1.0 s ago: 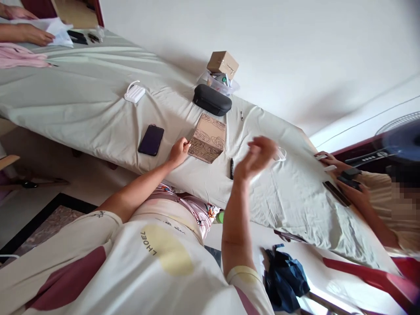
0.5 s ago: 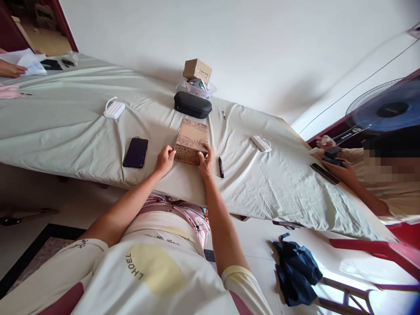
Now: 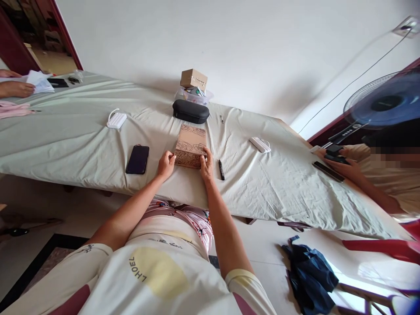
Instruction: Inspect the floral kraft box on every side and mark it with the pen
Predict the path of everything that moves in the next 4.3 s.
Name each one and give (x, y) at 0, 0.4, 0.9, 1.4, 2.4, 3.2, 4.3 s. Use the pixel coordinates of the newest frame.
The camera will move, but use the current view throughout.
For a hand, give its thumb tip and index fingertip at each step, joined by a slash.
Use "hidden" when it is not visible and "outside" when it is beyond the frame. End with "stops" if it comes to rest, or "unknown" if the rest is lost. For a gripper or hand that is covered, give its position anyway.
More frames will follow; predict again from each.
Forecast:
black marker pen: (222, 170) (222, 170) (219, 167) (205, 167) (197, 160) (196, 159) (218, 162)
right hand: (202, 155)/(203, 147) (205, 156)/(206, 149) (220, 170)/(219, 162) (203, 169)/(204, 162) (197, 165)/(195, 159) (198, 163)/(196, 157) (217, 163)/(216, 158)

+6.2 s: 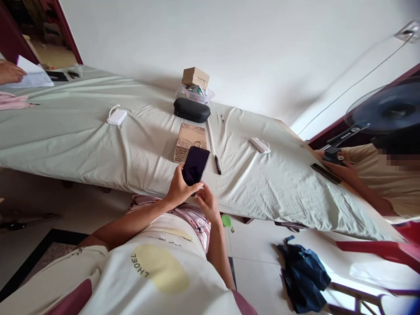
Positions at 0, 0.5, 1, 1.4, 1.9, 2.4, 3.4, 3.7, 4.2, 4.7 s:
floral kraft cardboard box: (190, 142) (190, 142) (190, 142) (190, 145) (193, 142) (191, 140) (192, 143) (199, 145) (190, 143) (191, 146)
dark smartphone: (195, 166) (197, 164) (165, 149) (140, 150) (138, 154) stops
left hand: (199, 182)/(186, 165) (202, 182)/(185, 161) (173, 163)/(155, 148) (146, 158)/(132, 152) (161, 157)/(158, 150) (181, 161)/(181, 155) (175, 158)/(178, 149) (176, 156)/(182, 149) (180, 156)/(177, 155) (176, 158)/(177, 149)
right hand: (195, 193)/(197, 184) (193, 193)/(191, 187) (203, 175)/(202, 167) (202, 151)/(201, 146) (209, 154)/(208, 149) (197, 160)/(199, 159) (195, 160)/(199, 156) (202, 159)/(211, 148) (203, 158)/(204, 156) (197, 161)/(201, 166)

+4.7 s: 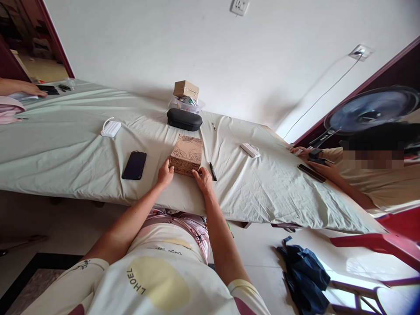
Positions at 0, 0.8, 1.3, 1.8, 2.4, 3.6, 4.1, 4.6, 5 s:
left hand: (172, 167)/(172, 158) (178, 166)/(175, 163) (173, 166)/(176, 165) (169, 166)/(171, 167) (169, 164)/(169, 166) (170, 160)/(170, 156) (183, 171)/(190, 165) (176, 167)/(178, 155) (175, 168)/(172, 153)
right hand: (193, 169)/(197, 174) (203, 166)/(204, 161) (192, 172)/(194, 174) (191, 171)/(193, 170) (191, 172)/(196, 161) (212, 167)/(216, 162) (189, 171)/(189, 162) (208, 167)/(210, 163) unknown

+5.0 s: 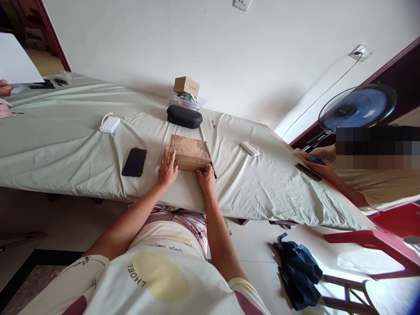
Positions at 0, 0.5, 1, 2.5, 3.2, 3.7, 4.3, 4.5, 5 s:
left hand: (176, 165)/(173, 150) (177, 163)/(167, 153) (185, 168)/(169, 150) (184, 167)/(166, 151) (169, 159)/(167, 157) (178, 168)/(169, 157) (182, 168)/(168, 151) (181, 165)/(168, 151) (173, 159)/(170, 157)

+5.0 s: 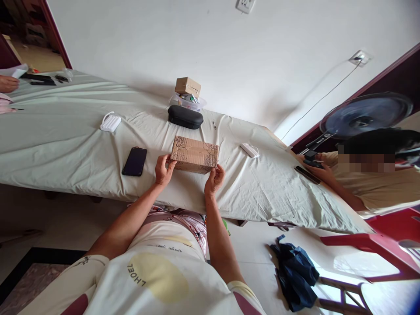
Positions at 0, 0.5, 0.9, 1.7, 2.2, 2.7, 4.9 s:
left hand: (174, 160)/(171, 157) (171, 163)/(170, 161) (180, 168)/(169, 154) (170, 158)/(164, 151) (190, 174)/(190, 162) (183, 169)/(185, 162) (186, 169)/(172, 152)
right hand: (214, 169)/(215, 166) (204, 172)/(209, 165) (196, 171)/(212, 162) (209, 169)/(208, 166) (192, 174)/(187, 166) (206, 170)/(207, 162) (186, 175)/(183, 174)

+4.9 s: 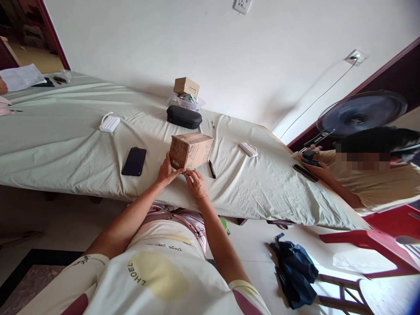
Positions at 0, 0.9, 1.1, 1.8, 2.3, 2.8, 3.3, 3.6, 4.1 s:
left hand: (185, 168)/(171, 152) (183, 171)/(171, 151) (178, 166)/(172, 151) (167, 157)/(174, 155) (171, 159)/(170, 159) (177, 164)/(166, 154) (186, 168)/(166, 152) (180, 165)/(165, 151) (169, 160)/(168, 159)
right hand: (185, 174)/(183, 173) (188, 173)/(188, 172) (197, 170)/(198, 168) (214, 170)/(214, 166) (208, 170)/(206, 168) (198, 173)/(206, 164) (193, 170)/(211, 162) (209, 171)/(215, 165) (202, 173)/(208, 164)

